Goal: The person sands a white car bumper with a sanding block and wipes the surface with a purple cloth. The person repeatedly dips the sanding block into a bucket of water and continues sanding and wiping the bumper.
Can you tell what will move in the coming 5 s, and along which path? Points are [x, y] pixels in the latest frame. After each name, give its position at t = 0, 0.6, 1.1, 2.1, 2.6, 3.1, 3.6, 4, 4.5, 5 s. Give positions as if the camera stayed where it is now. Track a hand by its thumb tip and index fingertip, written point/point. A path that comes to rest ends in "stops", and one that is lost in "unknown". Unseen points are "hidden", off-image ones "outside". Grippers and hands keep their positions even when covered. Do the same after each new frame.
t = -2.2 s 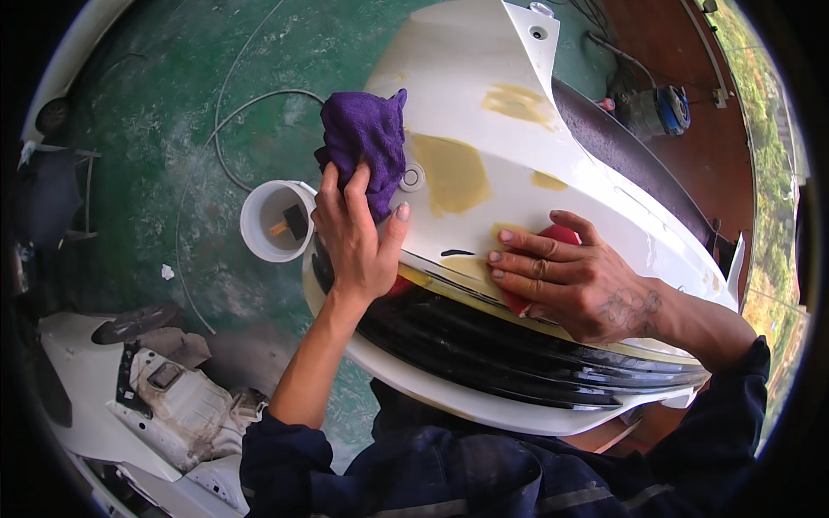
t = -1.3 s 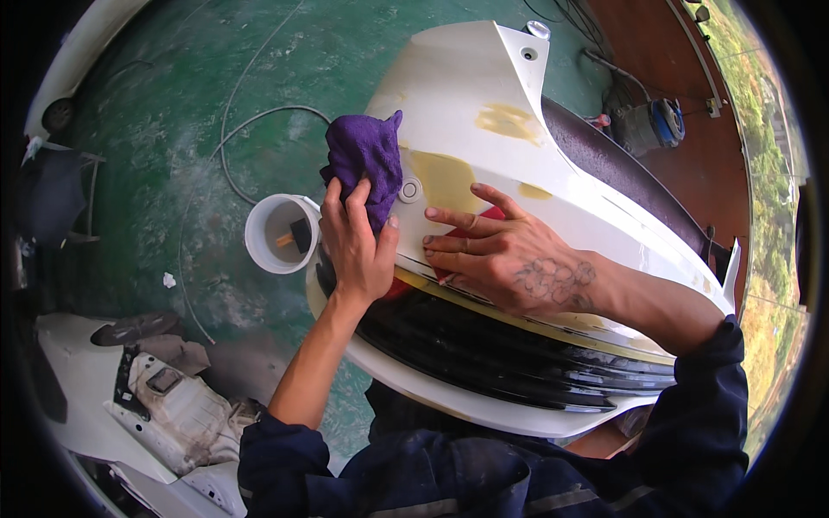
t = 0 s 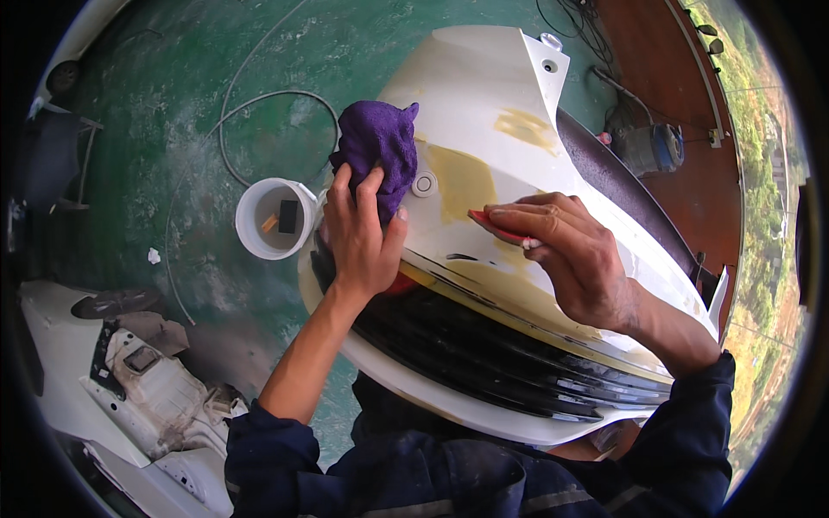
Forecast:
red sanding block: [503, 228] [513, 247] [476, 227] [537, 260] [572, 279] [550, 232] [536, 267] [555, 277] [482, 268] [587, 318]
left hand: [400, 212]/[375, 168] [400, 214]/[375, 167] [398, 214]/[378, 169] [390, 209]/[363, 171] [391, 210]/[369, 166] [389, 205]/[366, 164] [383, 203]/[363, 163] [387, 203]/[367, 162] [388, 201]/[363, 161] [381, 203]/[358, 162]
right hand: [513, 258]/[492, 219] [495, 300]/[471, 267] [483, 296]/[451, 266] [521, 307]/[499, 277] [548, 317]/[530, 292] [537, 291]/[511, 262] [520, 326]/[497, 303] [533, 327]/[508, 304] [482, 302]/[455, 262] [573, 342]/[581, 300]

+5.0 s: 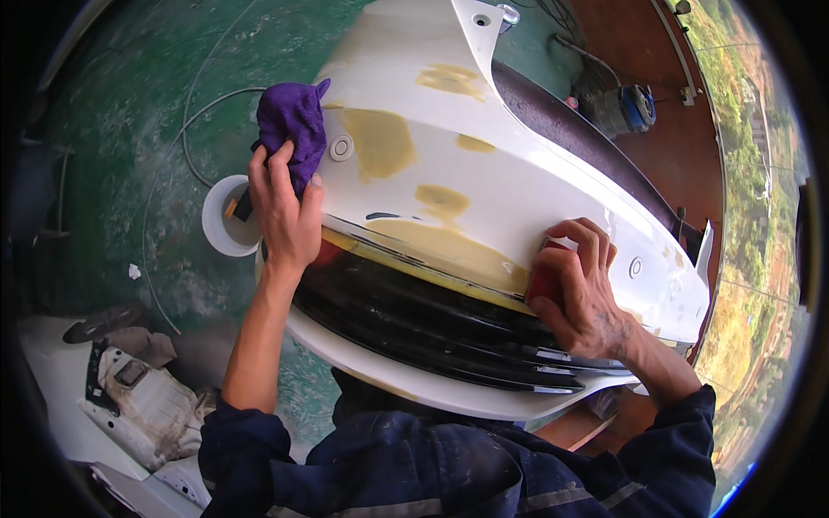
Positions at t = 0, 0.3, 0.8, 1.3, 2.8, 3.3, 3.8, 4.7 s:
purple cloth: [291, 126] [291, 127] [292, 128] [305, 139] [394, 160] stops
red sanding block: [545, 275] [525, 268] [496, 242] [574, 283] hidden hidden [550, 285] [547, 272]
left hand: [313, 179]/[288, 142] [310, 181]/[287, 144] [315, 179]/[290, 142] [337, 180]/[316, 166] [427, 193]/[394, 175] [413, 188]/[389, 173] stops
right hand: [535, 304]/[534, 255] [517, 294]/[513, 262] [472, 273]/[468, 252] [542, 292]/[553, 272] [542, 283]/[551, 277] [508, 275]/[516, 266] [541, 286]/[533, 222] [518, 270]/[502, 207]

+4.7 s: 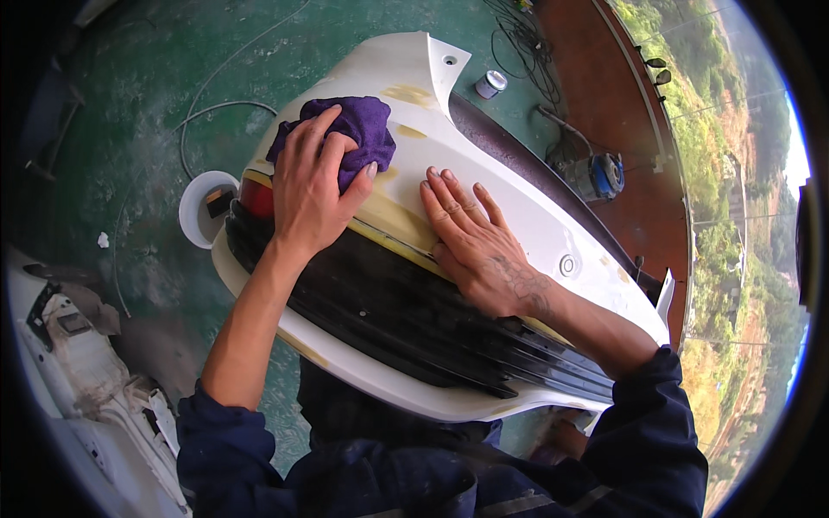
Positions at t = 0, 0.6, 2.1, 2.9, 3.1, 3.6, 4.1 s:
purple cloth: [347, 136] [345, 137] [423, 172] [397, 151] [398, 150] [397, 154] [394, 155]
red sanding block: [474, 257] [473, 250] [517, 304] [490, 310] [505, 309] [493, 290] [457, 276]
left hand: [365, 167]/[345, 149] [357, 174]/[338, 151] [436, 242]/[456, 229] [399, 216]/[443, 194] [398, 216]/[443, 196] [393, 215]/[440, 196] [380, 210]/[431, 188]
right hand: [446, 253]/[433, 191] [478, 314]/[482, 251] [473, 323]/[505, 288] [439, 313]/[472, 283] [468, 321]/[486, 288] [493, 301]/[497, 282] [442, 287]/[465, 278]

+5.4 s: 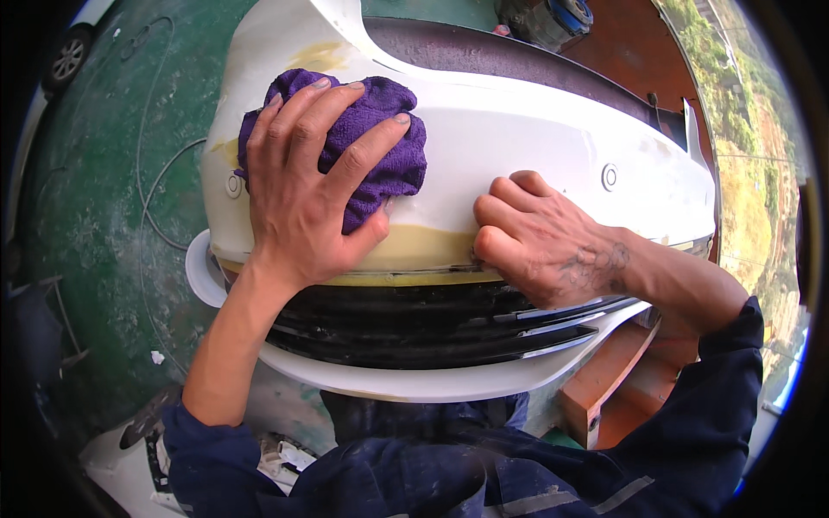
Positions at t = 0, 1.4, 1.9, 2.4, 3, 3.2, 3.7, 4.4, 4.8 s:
purple cloth: [347, 145] [328, 140] [333, 137] [330, 131] [316, 123] [320, 122] [436, 179] [342, 146] [338, 148]
red sanding block: hidden hidden hidden hidden [409, 202] [630, 241] [596, 330] [503, 221] [489, 248]
left hand: [371, 197]/[397, 125] [368, 190]/[386, 119] [377, 187]/[395, 114] [371, 180]/[389, 109] [361, 162]/[342, 79] [353, 158]/[331, 84] [505, 230]/[517, 206] [375, 198]/[363, 120] [373, 202]/[364, 122]
right hand: [493, 257]/[493, 249] [473, 263]/[462, 261] [475, 265]/[465, 258] [452, 259]/[438, 251] [422, 212]/[423, 196] [636, 221]/[642, 217] [605, 320]/[614, 314] [501, 230]/[508, 223] [489, 250]/[495, 242]

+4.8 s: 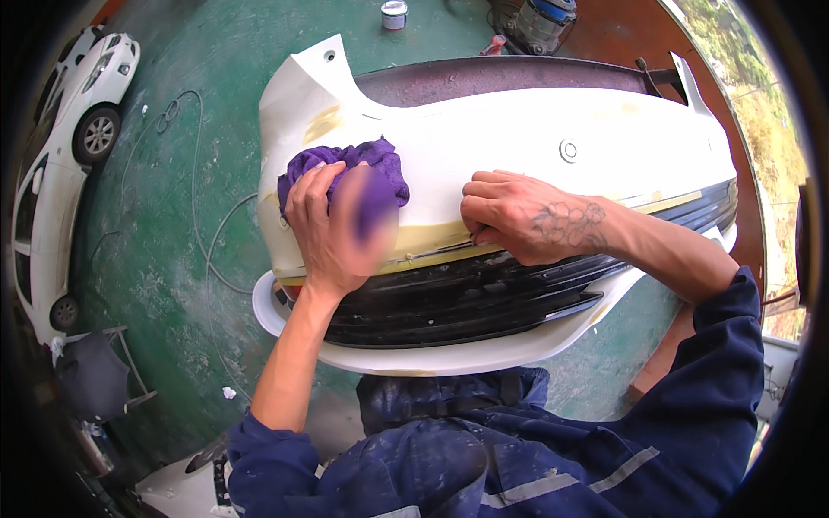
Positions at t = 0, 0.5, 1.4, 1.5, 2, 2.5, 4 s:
purple cloth: [350, 184] [358, 181] [353, 187] [353, 185] [351, 183] [350, 185] [429, 189]
red sanding block: [477, 237] hidden hidden hidden hidden [482, 230] [600, 335]
left hand: [384, 218]/[362, 163] [386, 213]/[362, 159] [379, 212]/[362, 160] [381, 210]/[363, 158] [383, 214]/[362, 160] [380, 213]/[359, 160] [479, 229]/[481, 204]
right hand: [478, 239]/[480, 231] [464, 232]/[462, 228] [480, 230]/[475, 227] [477, 230]/[474, 227] [461, 232]/[459, 229] [484, 228]/[486, 227] [599, 310]/[603, 298]

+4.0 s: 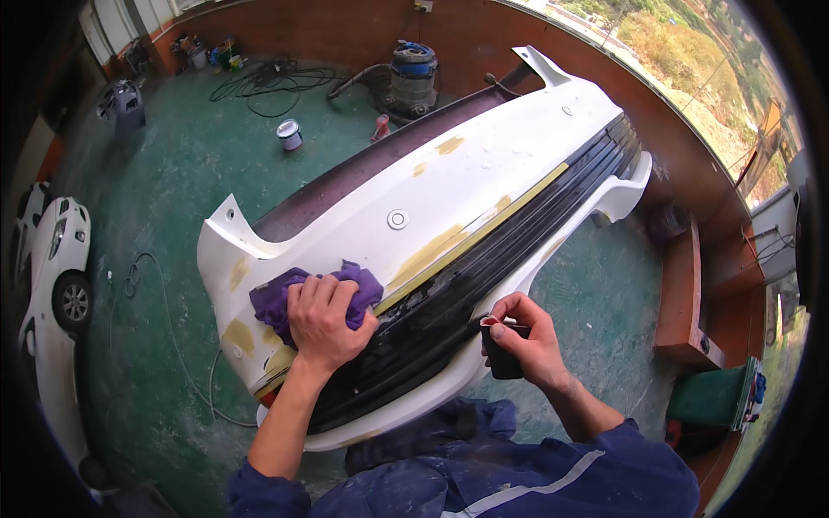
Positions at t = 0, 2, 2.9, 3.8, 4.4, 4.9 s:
purple cloth: [311, 298] [268, 279] stops
red sanding block: [503, 348] [336, 324] [339, 320] [346, 311] [348, 307] [344, 324]
left hand: [363, 311]/[352, 293] [356, 303]/[351, 299] [355, 304]/[353, 301] [360, 295]/[358, 291] [361, 294]/[360, 292] [354, 308]/[352, 306]
right hand: [487, 329]/[491, 317] [409, 373]/[416, 354] stops

